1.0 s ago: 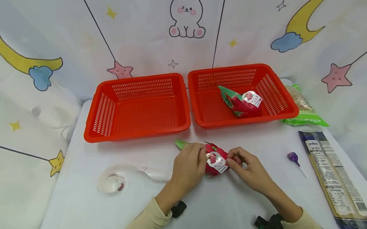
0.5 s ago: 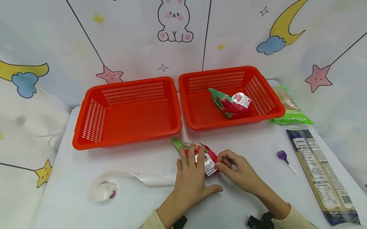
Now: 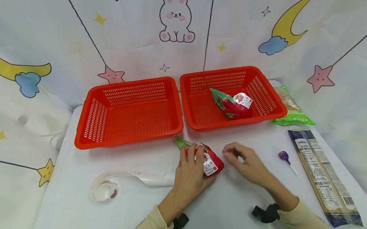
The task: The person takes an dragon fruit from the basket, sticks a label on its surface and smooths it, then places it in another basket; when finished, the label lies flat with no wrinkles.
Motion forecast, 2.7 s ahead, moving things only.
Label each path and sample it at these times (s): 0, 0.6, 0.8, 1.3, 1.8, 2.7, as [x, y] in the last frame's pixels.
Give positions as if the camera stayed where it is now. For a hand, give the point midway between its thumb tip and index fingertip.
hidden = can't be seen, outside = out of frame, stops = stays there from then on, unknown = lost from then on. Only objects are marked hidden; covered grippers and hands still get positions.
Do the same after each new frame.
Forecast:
red dragon fruit with label: [206, 160] [206, 160] [206, 160] [211, 171] [222, 143] hidden
left hand: [211, 163] [210, 161] [210, 161] [216, 173] [229, 147] unknown
right hand: [229, 150] [268, 82] stops

